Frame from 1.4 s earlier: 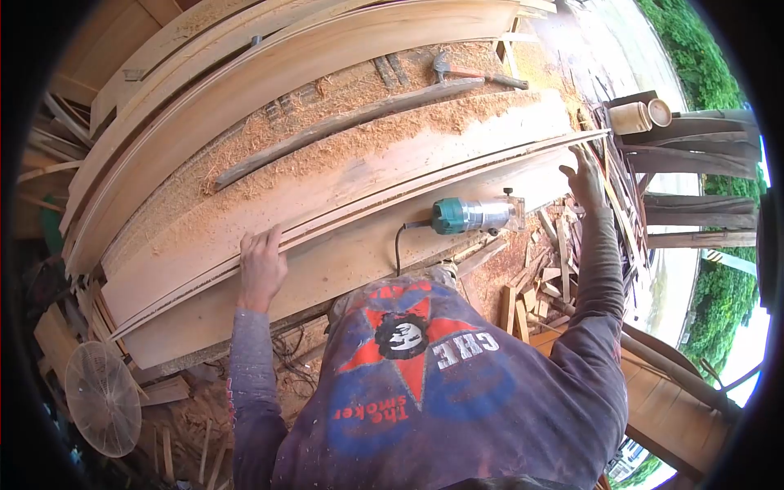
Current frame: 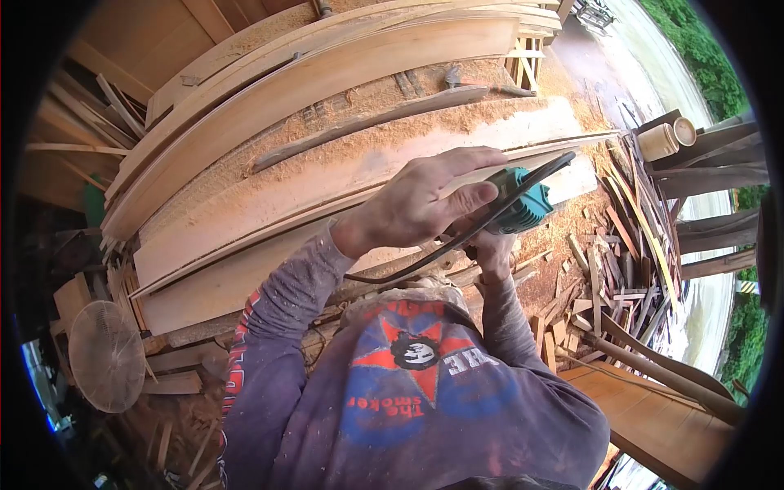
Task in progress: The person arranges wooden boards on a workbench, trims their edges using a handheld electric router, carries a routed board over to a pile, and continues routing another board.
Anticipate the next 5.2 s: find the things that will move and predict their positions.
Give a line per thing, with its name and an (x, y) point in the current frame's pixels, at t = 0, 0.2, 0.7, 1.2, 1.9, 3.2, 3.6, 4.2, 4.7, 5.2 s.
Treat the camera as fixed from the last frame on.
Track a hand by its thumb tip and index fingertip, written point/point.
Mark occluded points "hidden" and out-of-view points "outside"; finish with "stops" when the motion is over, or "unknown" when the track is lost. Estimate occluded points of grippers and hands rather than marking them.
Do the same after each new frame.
teal handheld electric router: (508, 205) (522, 224) (471, 268) (350, 251) (373, 198) (504, 112) (522, 107) (429, 160) (530, 135) (566, 132)
long narrow wooden board: (341, 203) (341, 203) (341, 203) (298, 214) (274, 221) (403, 177) (381, 177) (358, 195) (389, 185) (408, 179)
left hand: (489, 197)/(491, 159) (568, 205)/(572, 196) (492, 301)/(506, 273) (268, 294)/(281, 229) (311, 233)/(305, 185) (465, 161)/(457, 121) (311, 210)/(305, 192) (292, 222)/(284, 210) stops
right hand: (456, 227)/(465, 212) (485, 233)/(495, 214) (433, 267)/(454, 249) (285, 257)/(309, 236) (297, 188)/(310, 179) (474, 102)/(498, 93) (479, 98)/(495, 93) (380, 149)/(412, 131) (487, 119)/(510, 116) (532, 109)/(549, 109)

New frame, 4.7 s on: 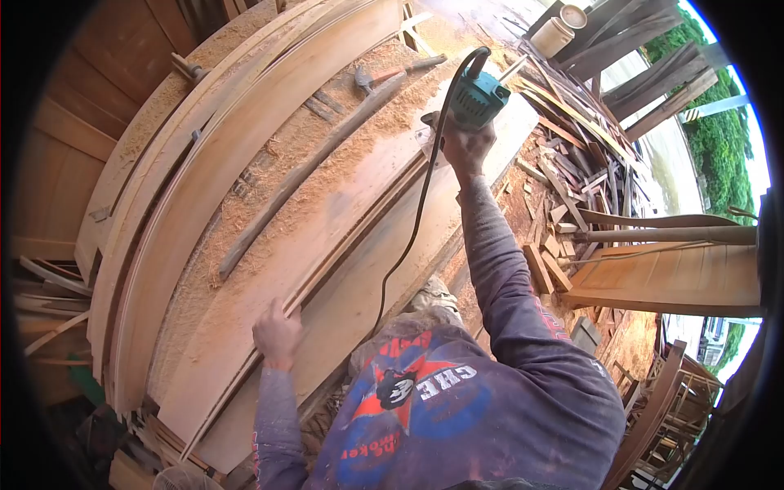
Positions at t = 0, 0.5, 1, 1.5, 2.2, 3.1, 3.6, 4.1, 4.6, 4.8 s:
teal handheld electric router: (473, 105) (499, 80) (530, 55) (543, 44) (546, 37) (547, 30) (544, 33) (543, 38) (538, 59) (527, 71)
long narrow wooden board: (370, 223) (378, 213) (397, 208) (418, 207) (423, 205) (418, 202) (414, 199) (402, 197) (403, 207) (401, 207)
left hand: (298, 308)/(283, 306) (296, 306)/(285, 303) (290, 314)/(281, 303) (289, 320)/(279, 308) (288, 330)/(277, 313) (286, 331)/(277, 316) (292, 321)/(278, 315) stops
right hand: (443, 116)/(462, 102) (474, 84)/(488, 76) (502, 61)/(509, 59) (523, 40)/(522, 47) (530, 32)/(529, 36) (531, 28)/(531, 29) (530, 32)/(531, 33) (531, 34)/(531, 35) (516, 57)/(523, 57) (500, 71)/(509, 66)

